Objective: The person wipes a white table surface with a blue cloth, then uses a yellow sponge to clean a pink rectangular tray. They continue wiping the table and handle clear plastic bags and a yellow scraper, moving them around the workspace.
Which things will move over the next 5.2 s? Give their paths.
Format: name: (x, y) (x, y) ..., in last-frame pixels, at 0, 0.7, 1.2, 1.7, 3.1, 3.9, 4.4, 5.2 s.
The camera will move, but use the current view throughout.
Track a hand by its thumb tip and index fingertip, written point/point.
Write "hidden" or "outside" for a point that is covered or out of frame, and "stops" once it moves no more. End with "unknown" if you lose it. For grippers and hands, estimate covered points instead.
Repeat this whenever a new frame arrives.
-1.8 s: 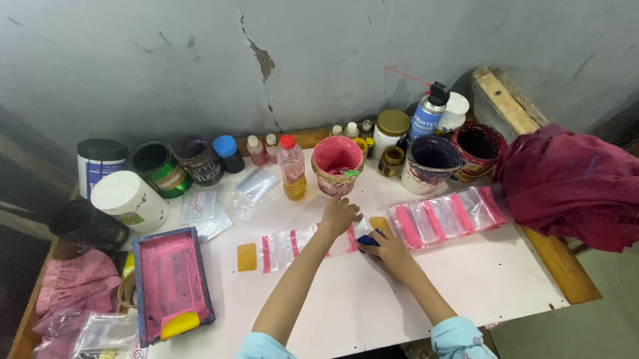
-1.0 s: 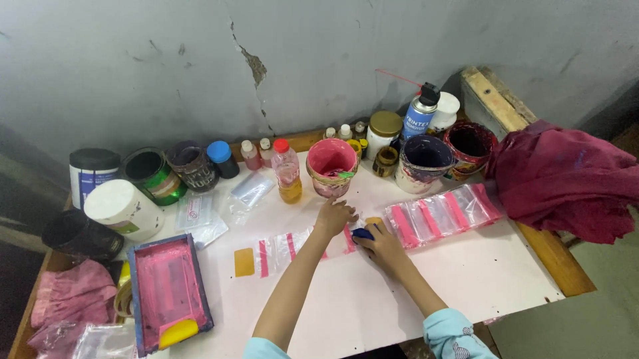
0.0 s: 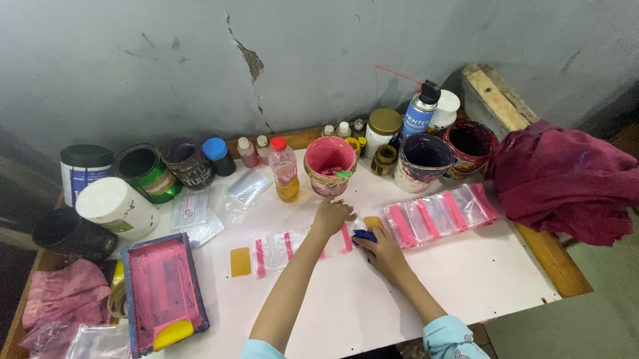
blue cloth: (365, 236) (363, 241) (365, 244) (369, 235) (362, 233) (366, 244) (362, 271) (371, 297)
left hand: (339, 216)/(355, 221) (340, 215)/(355, 219) (340, 212)/(354, 217) (342, 214)/(354, 216) (340, 213)/(355, 219) (338, 215)/(355, 218) (328, 214)/(342, 208) (360, 290)/(357, 283)
right hand: (361, 246)/(354, 240) (363, 253)/(356, 247) (367, 254)/(358, 250) (362, 238)/(353, 235) (362, 242)/(351, 237) (366, 255)/(356, 251) (355, 283)/(352, 269) (368, 291)/(366, 273)

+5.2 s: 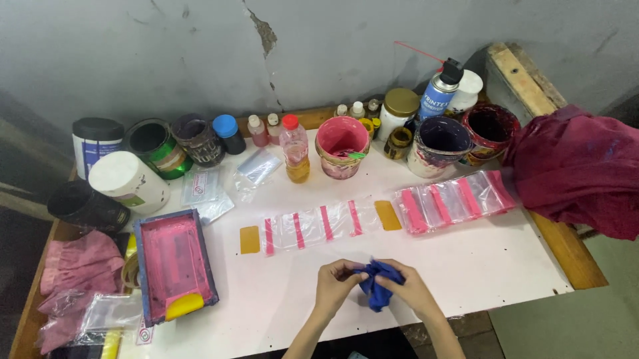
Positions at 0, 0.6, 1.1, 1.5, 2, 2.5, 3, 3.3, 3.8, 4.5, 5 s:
blue cloth: (378, 282) (366, 268) (363, 284) (367, 281) (384, 283) (391, 246) (365, 287) (373, 301) (375, 293) (343, 250) (350, 257)
left hand: (367, 275)/(365, 268) (354, 274)/(349, 275) (367, 301)/(356, 287) (353, 273)/(350, 288) (364, 272)/(367, 269) (367, 262)/(368, 254) (344, 279)/(369, 269) (359, 273)/(363, 275) (323, 259)/(338, 244) (333, 230)/(340, 222) (329, 232)/(339, 224)
right hand: (376, 277)/(374, 259) (390, 249)/(382, 237) (375, 250)/(361, 241) (400, 245)/(398, 231) (380, 279)/(380, 275) (387, 260)/(378, 256) (366, 284)/(360, 252) (378, 294)/(386, 293) (371, 266)/(375, 255) (341, 250)/(346, 232) (349, 258)/(353, 237)

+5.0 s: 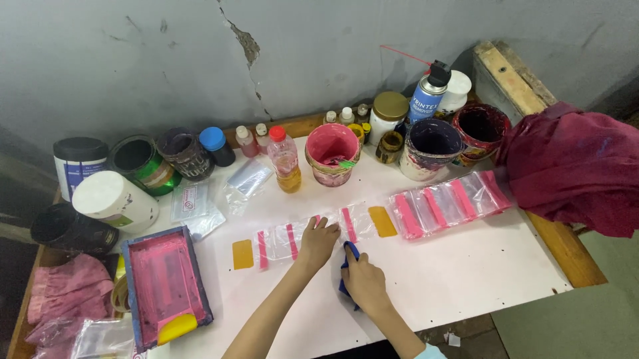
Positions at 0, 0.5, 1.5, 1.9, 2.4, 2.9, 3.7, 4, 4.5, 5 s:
blue cloth: (347, 266) (345, 267) (344, 253) (346, 256) (347, 267) (358, 261) (340, 270) (257, 294) (287, 293) (298, 326)
left hand: (325, 241)/(335, 232) (326, 240)/(336, 229) (330, 241)/(336, 230) (328, 244)/(335, 229) (326, 242)/(336, 230) (324, 241)/(335, 230) (268, 231)/(275, 216) (238, 266)/(243, 254) (242, 247)/(242, 239) (248, 231)/(252, 232)
right hand: (346, 267)/(349, 245) (344, 268)/(344, 246) (346, 261)/(344, 247) (351, 266)/(347, 252) (355, 276)/(346, 261) (364, 267)/(359, 256) (347, 282)/(343, 267) (272, 305)/(263, 301) (294, 304)/(296, 296) (291, 328)/(289, 314)

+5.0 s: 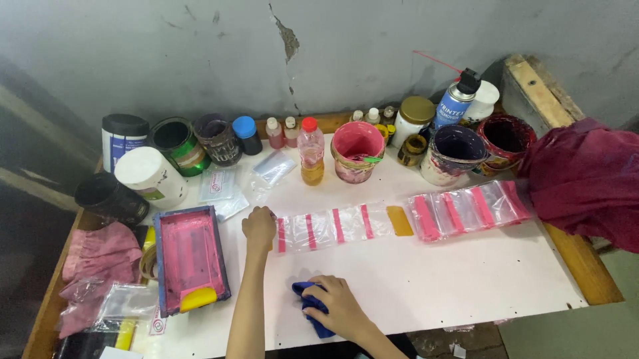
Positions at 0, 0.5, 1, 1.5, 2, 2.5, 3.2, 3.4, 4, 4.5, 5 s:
blue cloth: (313, 305) (329, 300) (329, 300) (329, 300) (329, 300) (329, 300) (329, 300) (329, 300) (332, 307) (324, 282) (307, 252)
clear plastic bag strip with pink stripes: (332, 226) (329, 222) (325, 208) (388, 212) (449, 207) (450, 208) (472, 212) stops
left hand: (268, 217)/(271, 219) (271, 210)/(271, 211) (265, 206)/(267, 205) (328, 195)/(327, 197) (397, 194)/(393, 194) (400, 196)/(398, 195) (397, 191)/(422, 193) (363, 207)/(395, 207) (316, 286)/(322, 276) (308, 265)/(309, 276) (277, 254)/(283, 241)
right hand: (305, 309)/(304, 296) (380, 206)/(375, 202) (387, 196)/(386, 193) (463, 193)/(463, 190) (519, 180)/(516, 177) (515, 177)/(509, 175) (454, 198)/(452, 187) (432, 216)/(410, 209) (340, 291)/(331, 289) (342, 270)/(338, 263) (342, 257)/(339, 232)

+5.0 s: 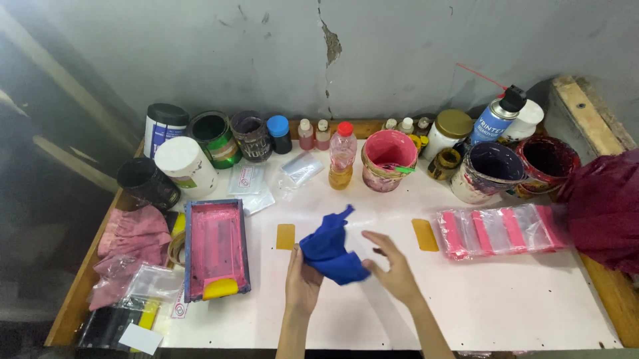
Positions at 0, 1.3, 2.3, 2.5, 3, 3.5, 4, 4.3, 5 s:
blue cloth: (332, 249) (352, 254) (334, 239) (289, 270) (343, 227) (358, 217) (378, 237) (381, 201) (386, 233)
left hand: (298, 249)/(305, 238) (320, 316)/(314, 297) (266, 285)/(272, 274) (264, 282)/(270, 269) (279, 279)/(286, 268) (318, 263)/(317, 250) (334, 272)/(332, 259) (335, 276)/(332, 263) (348, 275)/(333, 251)
right hand: (363, 260)/(362, 234) (410, 273)/(385, 267) (343, 237)/(336, 219) (293, 275)/(285, 253) (346, 227)/(348, 207) (365, 218)/(368, 201) (380, 239)/(390, 220) (379, 203)/(398, 189) (383, 241)/(393, 220)

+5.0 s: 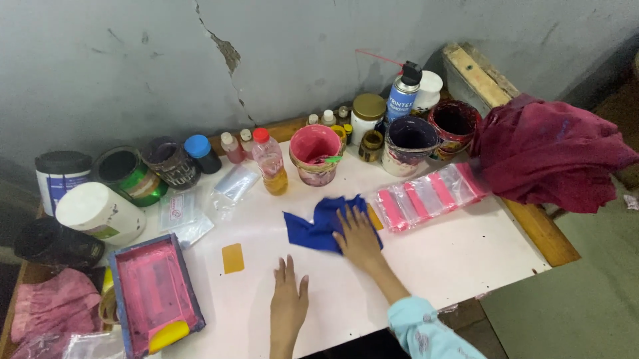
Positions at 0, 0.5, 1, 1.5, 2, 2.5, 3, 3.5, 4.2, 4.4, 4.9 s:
blue cloth: (327, 226) (396, 258) (311, 285) (234, 268) (239, 225) (297, 217) (254, 275) (228, 256) (230, 279) stops
folded clear plastic bags: (233, 187) (233, 187) (233, 187) (233, 187) (233, 187) (233, 187) (233, 187) (237, 190) (234, 199) (233, 203) (268, 222)
left hand: (305, 277)/(287, 257) (395, 280)/(389, 256) (323, 316)/(300, 292) (247, 288)/(222, 275) (252, 235)/(232, 231) (299, 234)/(287, 221) (271, 276)/(253, 260) (239, 261)/(231, 244) (286, 240)/(279, 230) (298, 245)/(303, 235) (265, 228)/(276, 212)
right hand: (333, 233)/(338, 210) (398, 275)/(401, 253) (320, 307)/(312, 278) (243, 282)/(230, 261) (250, 233)/(244, 215) (304, 228)/(304, 208) (261, 220)/(252, 211) (257, 205)/(254, 207) (248, 184)/(245, 183) (240, 184)/(239, 185) (330, 232)/(326, 235)

